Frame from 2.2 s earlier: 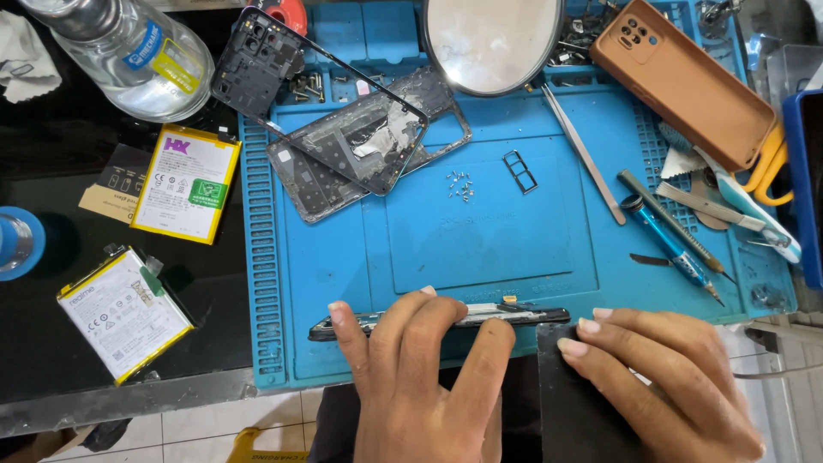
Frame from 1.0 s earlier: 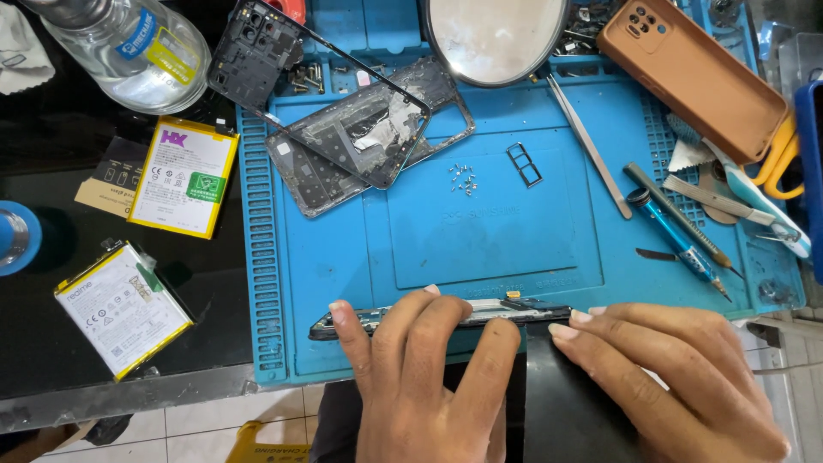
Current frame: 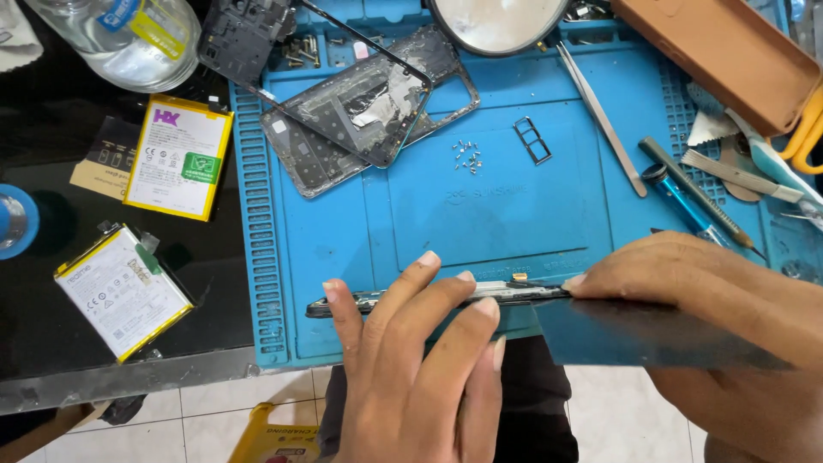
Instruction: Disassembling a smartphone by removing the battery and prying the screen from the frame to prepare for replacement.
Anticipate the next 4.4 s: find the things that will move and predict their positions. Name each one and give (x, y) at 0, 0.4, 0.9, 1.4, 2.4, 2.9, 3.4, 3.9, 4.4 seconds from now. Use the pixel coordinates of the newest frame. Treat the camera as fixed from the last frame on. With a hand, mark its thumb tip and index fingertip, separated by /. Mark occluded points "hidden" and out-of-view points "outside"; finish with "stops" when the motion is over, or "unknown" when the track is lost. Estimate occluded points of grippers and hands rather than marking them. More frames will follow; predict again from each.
black and gold prying card: (649, 334) (650, 326) (633, 335) (617, 344) (587, 346) (577, 354) (570, 354) (563, 356) (551, 357)
left hand: (481, 341)/(486, 321) (331, 319)/(332, 264) (320, 307)/(350, 282) (322, 307)/(354, 286) (329, 307)/(362, 292) stops
right hand: (632, 307)/(580, 283) (595, 306)/(579, 271) (604, 313)/(559, 268) (607, 341)/(554, 269) (562, 326)/(539, 265) (555, 326)/(532, 270) (532, 328)/(526, 272) (521, 331)/(522, 273) (514, 329)/(515, 270)

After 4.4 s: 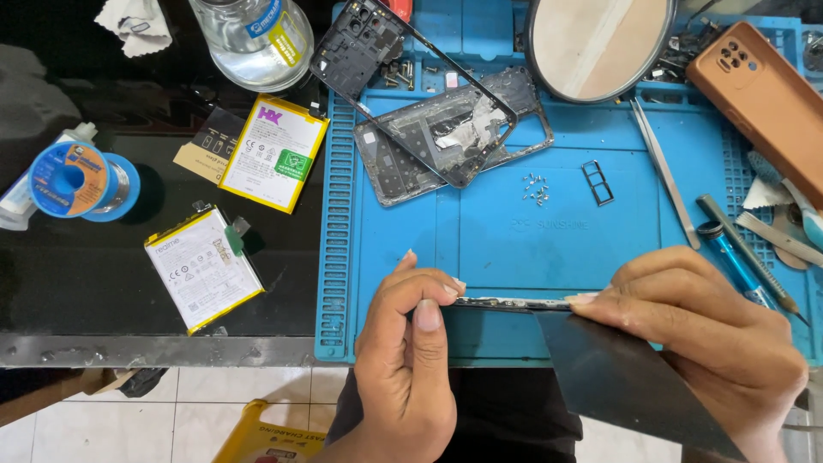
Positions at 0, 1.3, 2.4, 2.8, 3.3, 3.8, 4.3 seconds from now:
black smartphone: (512, 305) (508, 305) (507, 303) (505, 294) (487, 277) (497, 267) (527, 260)
black and gold prying card: (624, 382) (608, 385) (638, 356) (698, 289) (654, 247) (674, 256) (665, 309)
left hand: (424, 307)/(451, 304) (424, 306)/(451, 304) (427, 307)/(455, 293) (410, 319)/(357, 233) (588, 350)/(380, 223) (593, 344)/(420, 204) (543, 367)/(528, 183)
right hand: (587, 352)/(591, 298) (573, 333)/(580, 295) (602, 329)/(579, 294) (596, 300)/(611, 279) (572, 313)/(584, 295) (572, 318)/(593, 294) (581, 324)/(592, 326)

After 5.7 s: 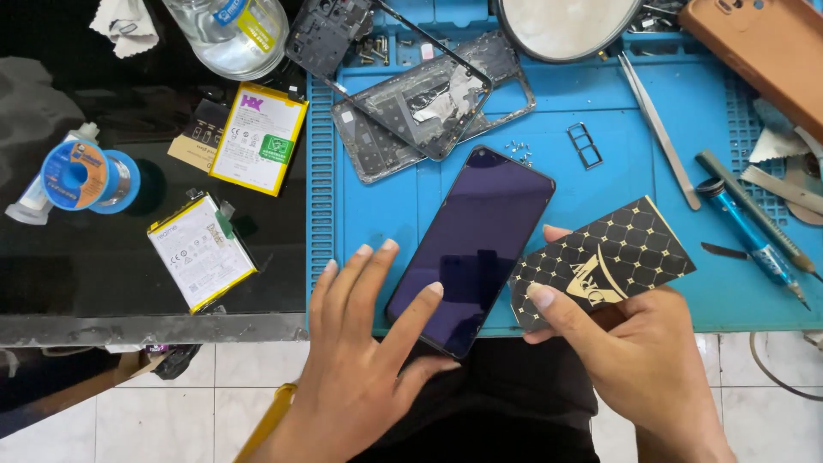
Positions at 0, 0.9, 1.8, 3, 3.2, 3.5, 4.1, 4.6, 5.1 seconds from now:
black smartphone: (471, 251) (439, 270) (432, 263) (464, 254) (470, 252) (475, 244) (447, 221) (440, 231) (417, 228)
black and gold prying card: (602, 265) (580, 319) (558, 359) (540, 362) (547, 363) (551, 355) (572, 351) (668, 241) (660, 53)
left hand: (450, 355)/(436, 293) (337, 310)/(356, 286) (375, 354)/(317, 221) (432, 357)/(373, 335) (430, 351)/(363, 336) (418, 331)/(357, 324) (371, 296)/(325, 296) (359, 308)/(322, 291) (364, 299)/(330, 298)
right hand: (536, 293)/(537, 252) (550, 346)/(611, 215) (559, 350)/(533, 288) (561, 413)/(539, 308) (562, 409)/(535, 328) (568, 391)/(546, 323) (580, 387)/(577, 315) (632, 259)/(645, 243) (680, 68)/(700, 101)

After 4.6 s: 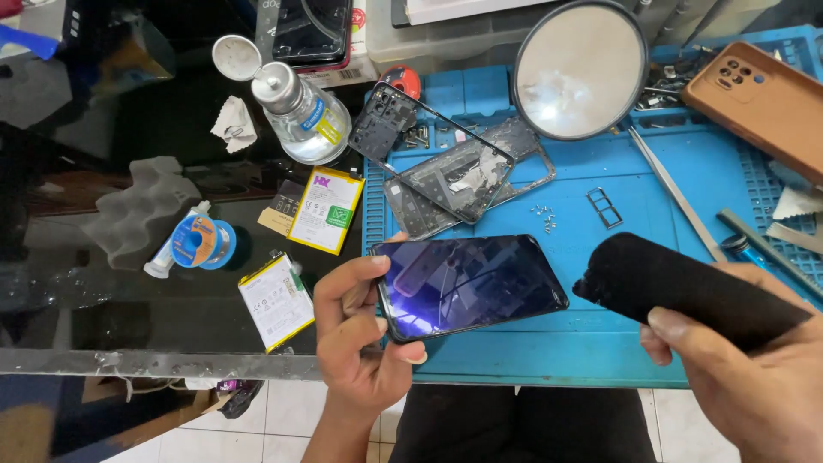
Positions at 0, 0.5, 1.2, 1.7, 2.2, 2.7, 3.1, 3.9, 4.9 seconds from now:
black smartphone: (471, 286) (453, 283) (441, 284) (435, 286) (434, 288) (439, 289) (435, 290) (451, 268) (457, 267)
black and gold prying card: (688, 293) (639, 147) (279, 0) (273, 17) (276, 15) (277, 16) (287, 4) (633, 310) (643, 316)
left hand: (407, 347)/(379, 333) (411, 340)/(384, 340) (407, 347)/(390, 342) (411, 347)/(387, 344) (404, 347)/(388, 345) (415, 346)/(392, 338) (408, 345)/(385, 329) (394, 316)/(370, 303) (394, 308)/(367, 293)
right hand: (655, 310)/(667, 296) (657, 157)/(676, 182) (273, 47)/(314, 51) (279, 65)/(283, 50) (276, 64)/(281, 51) (280, 58)/(291, 43) (272, 61)/(301, 30) (559, 322)/(561, 295) (553, 313)/(558, 294)

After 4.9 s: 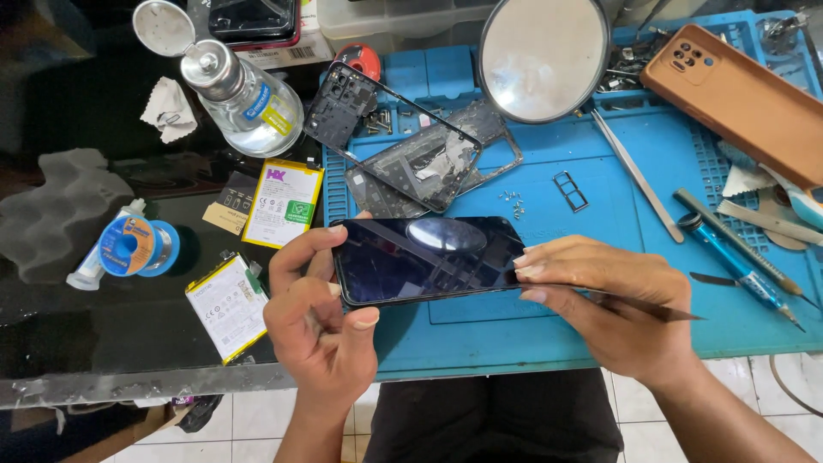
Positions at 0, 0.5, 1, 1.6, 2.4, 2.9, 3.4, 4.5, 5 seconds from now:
black smartphone: (430, 260) (434, 259) (431, 267) (408, 271) (411, 273) (426, 265) (438, 260) stops
black and gold prying card: (617, 300) (629, 306) outside outside outside (580, 196) (612, 272) (619, 294) (603, 293)
right hand: (528, 301)/(533, 282) (552, 299)/(554, 283) (266, 51)/(304, 42) (222, 30)/(248, 40) (218, 30)/(241, 24) (502, 232)/(492, 199) (544, 291)/(542, 269) (534, 297)/(549, 278) (516, 298)/(527, 279)

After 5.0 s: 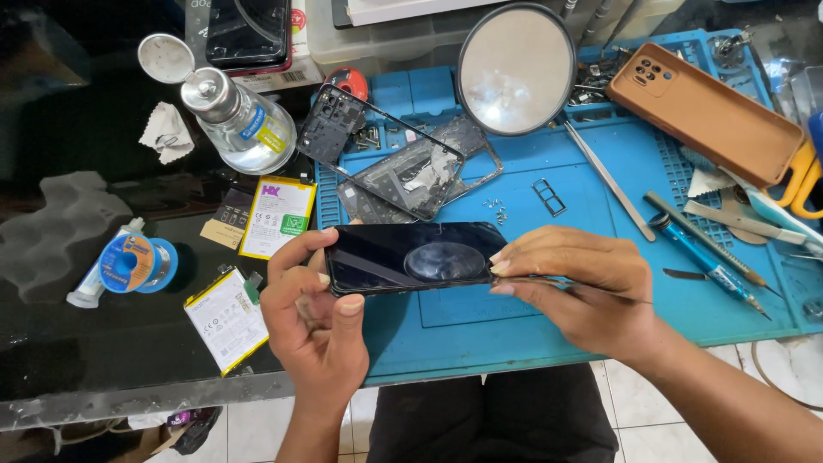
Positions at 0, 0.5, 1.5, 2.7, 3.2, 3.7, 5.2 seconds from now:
black smartphone: (419, 257) (420, 259) (392, 266) (393, 271) (405, 258) (413, 256) (403, 260)
black and gold prying card: (572, 283) (560, 185) (189, 12) (237, 57) (600, 265) (586, 263) (511, 304)
clear pump dispenser bottle: (244, 125) (244, 125) (235, 131) (199, 149) stops
right hand: (495, 293)/(504, 274) (468, 204)/(479, 184) (212, 64)/(227, 64) (214, 133)/(218, 86) (533, 284)/(532, 268) (522, 282)/(525, 261) (436, 308)/(443, 288)

